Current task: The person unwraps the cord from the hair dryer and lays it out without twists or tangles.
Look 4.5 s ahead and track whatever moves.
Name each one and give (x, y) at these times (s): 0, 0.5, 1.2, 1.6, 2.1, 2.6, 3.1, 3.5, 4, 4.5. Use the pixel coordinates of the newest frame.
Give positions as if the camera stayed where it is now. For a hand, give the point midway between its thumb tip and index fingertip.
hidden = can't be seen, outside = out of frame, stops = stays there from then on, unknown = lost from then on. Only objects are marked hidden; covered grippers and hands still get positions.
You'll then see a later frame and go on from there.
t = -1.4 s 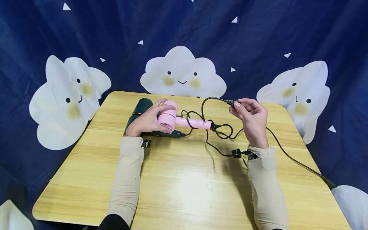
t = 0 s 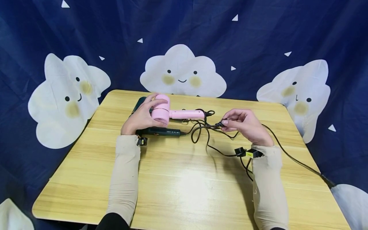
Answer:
black power cord with plug: (205, 125) (204, 125) (204, 123) (205, 118) (209, 114) (210, 110) (208, 109) (204, 115) (202, 121) (202, 122)
right hand: (223, 122) (221, 125) (223, 126) (223, 119) (227, 111) (230, 107) (232, 105) (228, 110) (222, 118) (219, 120)

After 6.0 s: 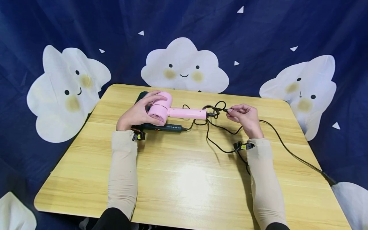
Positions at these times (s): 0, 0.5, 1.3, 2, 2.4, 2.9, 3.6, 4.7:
pink hair dryer: (169, 112) (169, 116) (159, 130) (148, 145) (145, 151) (140, 149) (132, 147) (132, 139)
black power cord with plug: (216, 110) (218, 111) (223, 126) (230, 126) (231, 133) (235, 136) (239, 140) (236, 138)
left hand: (163, 112) (164, 116) (154, 131) (143, 147) (140, 152) (136, 150) (127, 149) (127, 142)
right hand: (229, 110) (233, 108) (247, 106) (263, 112) (262, 119) (272, 130) (283, 136) (281, 140)

